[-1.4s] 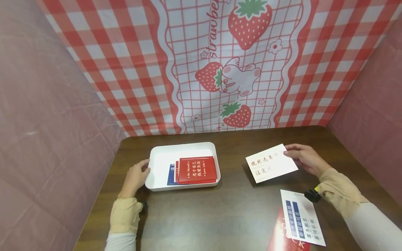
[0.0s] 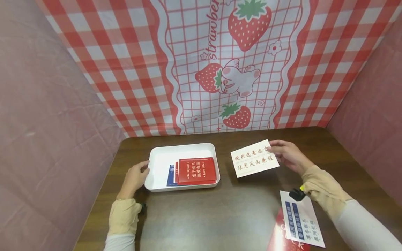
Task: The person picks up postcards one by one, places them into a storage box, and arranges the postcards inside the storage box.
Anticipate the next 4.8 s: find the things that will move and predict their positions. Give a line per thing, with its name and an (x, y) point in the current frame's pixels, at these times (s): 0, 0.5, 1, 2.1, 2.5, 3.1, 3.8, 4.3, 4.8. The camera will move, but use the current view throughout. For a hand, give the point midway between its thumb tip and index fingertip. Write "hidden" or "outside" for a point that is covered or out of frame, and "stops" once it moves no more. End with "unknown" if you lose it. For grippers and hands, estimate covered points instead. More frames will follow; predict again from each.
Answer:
cream postcard with gold Chinese writing: (255, 158) (246, 156) (233, 158) (204, 170) (200, 172) (200, 171) (196, 172) stops
right hand: (270, 146) (261, 144) (250, 146) (220, 157) (219, 162) (227, 164) (221, 177) (232, 173) (241, 169)

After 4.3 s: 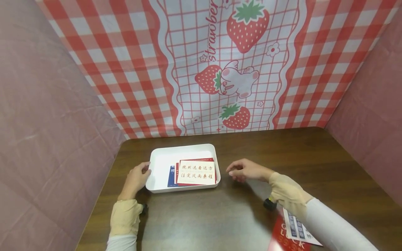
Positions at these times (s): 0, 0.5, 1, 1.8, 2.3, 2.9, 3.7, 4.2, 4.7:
white postcard with blue stripes: (298, 228) (298, 228) (298, 228) (298, 228) (298, 228) (298, 228) (298, 216) (294, 204) (296, 205)
right hand: (232, 173) (241, 169) (252, 162) (263, 170) (272, 177) (279, 185) (285, 199) (284, 196) (286, 196)

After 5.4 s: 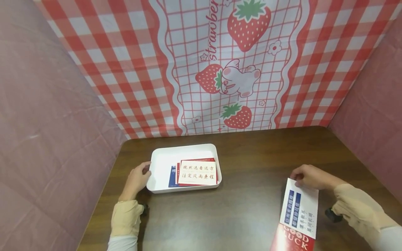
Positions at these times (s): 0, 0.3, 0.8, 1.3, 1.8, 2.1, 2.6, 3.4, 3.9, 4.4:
white postcard with blue stripes: (300, 207) (297, 206) (288, 199) (281, 191) (273, 181) (269, 178) (263, 174) (253, 165) (239, 159) (228, 159)
right hand: (295, 183) (295, 182) (295, 177) (291, 172) (287, 165) (285, 163) (279, 161) (272, 155) (258, 150) (247, 149)

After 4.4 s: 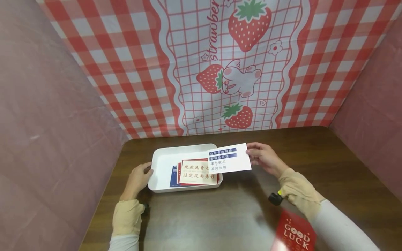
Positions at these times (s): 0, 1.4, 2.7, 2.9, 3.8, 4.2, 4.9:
white postcard with blue stripes: (229, 158) (205, 171) (199, 173) stops
right hand: (248, 149) (226, 160) (227, 164) (230, 163) (247, 163) (251, 162) (259, 166)

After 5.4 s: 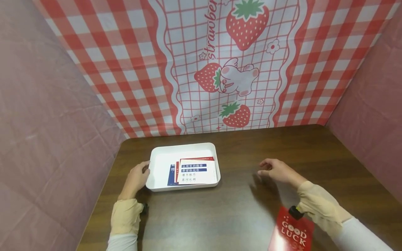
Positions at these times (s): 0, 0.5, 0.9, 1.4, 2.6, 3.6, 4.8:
red GOOD LUCK postcard: (291, 235) (291, 235) (291, 235) (291, 235) (291, 235) (290, 230) (290, 224)
right hand: (262, 169) (265, 173) (267, 176) (272, 180) (278, 197) (287, 211) (288, 206)

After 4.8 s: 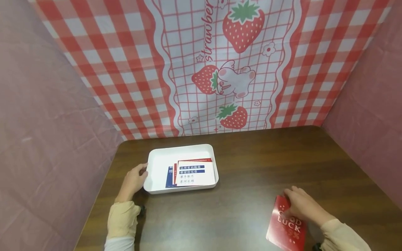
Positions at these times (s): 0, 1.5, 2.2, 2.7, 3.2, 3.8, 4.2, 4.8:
red GOOD LUCK postcard: (287, 224) (283, 221) (276, 219) (269, 211) (265, 201) (259, 183) (254, 174) (243, 165)
right hand: (285, 206) (289, 199) (286, 197) (283, 190) (280, 184) (278, 171) (276, 165) (265, 156)

